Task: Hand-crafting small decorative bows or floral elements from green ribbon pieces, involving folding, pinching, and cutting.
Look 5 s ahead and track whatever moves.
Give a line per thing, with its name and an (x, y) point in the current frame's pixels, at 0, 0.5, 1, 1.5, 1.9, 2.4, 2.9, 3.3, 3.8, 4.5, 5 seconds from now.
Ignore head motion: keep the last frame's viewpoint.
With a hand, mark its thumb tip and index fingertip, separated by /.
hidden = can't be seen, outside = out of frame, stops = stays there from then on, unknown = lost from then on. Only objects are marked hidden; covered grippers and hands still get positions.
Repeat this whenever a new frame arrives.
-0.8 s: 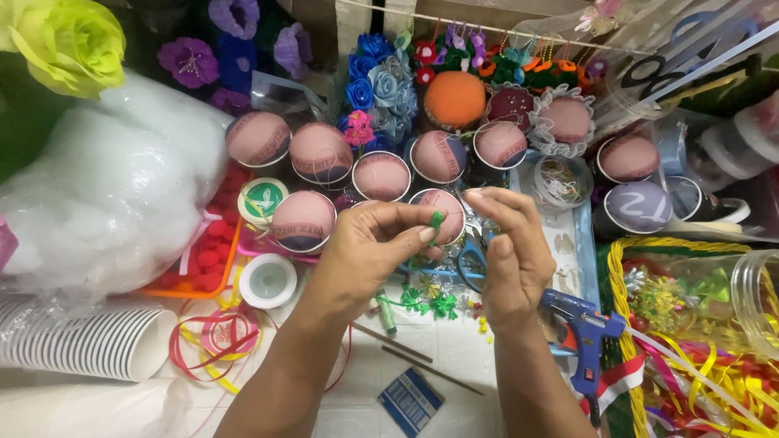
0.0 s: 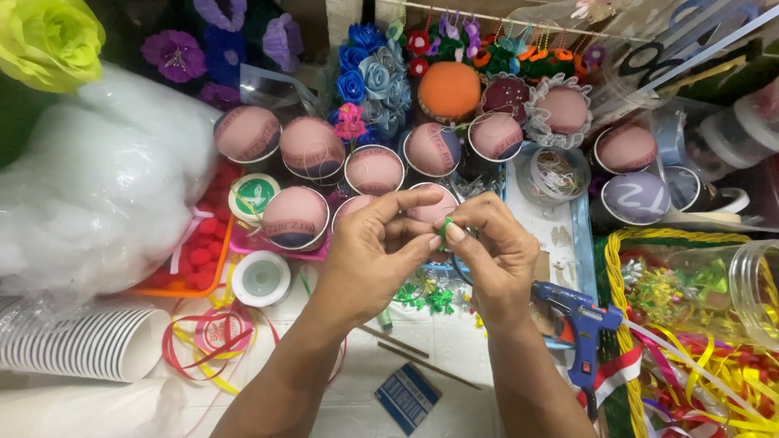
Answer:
small folded green ribbon piece: (446, 227) (453, 227) (455, 233) (461, 232) (457, 239) (439, 236) (432, 221) (422, 215) (436, 230) (427, 221) (435, 235)
left hand: (439, 241)/(444, 194) (439, 246)/(446, 192) (448, 249)/(450, 223) (450, 252)/(458, 264) (446, 242)/(462, 248) (432, 235)/(450, 222) (439, 240)/(448, 215) (425, 227)/(430, 208) (430, 244)/(437, 232) (424, 233)/(429, 217) (441, 253)/(442, 230)
right hand: (455, 224)/(445, 229) (451, 228)/(443, 231) (469, 216)/(460, 224) (472, 221)/(463, 224) (458, 232)/(455, 228) (435, 250)/(437, 223) (453, 306)/(429, 218) (469, 255)/(441, 207) (445, 235)/(437, 207) (443, 236)/(426, 231) (438, 252)/(416, 247)

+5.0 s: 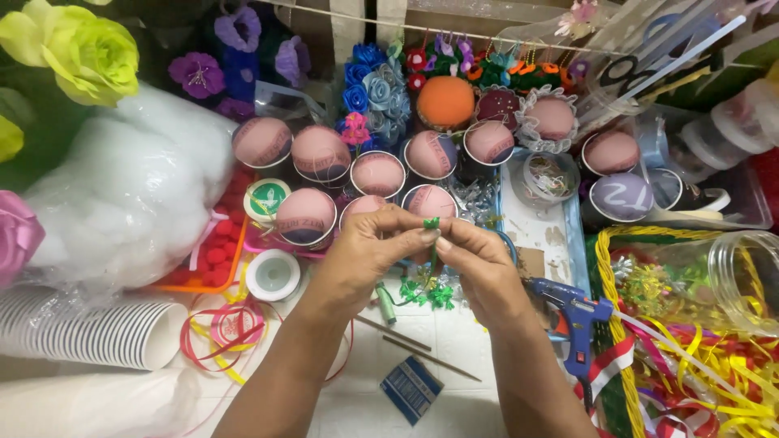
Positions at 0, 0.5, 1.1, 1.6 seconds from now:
small folded green ribbon piece: (432, 226) (425, 272) (410, 284) (402, 279)
left hand: (438, 241)/(439, 222) (432, 285)/(433, 266) (414, 291)/(414, 277) (407, 282)/(409, 276)
right hand: (435, 242)/(416, 238) (430, 284)/(415, 283) (433, 293)/(421, 287) (414, 323)/(403, 325)

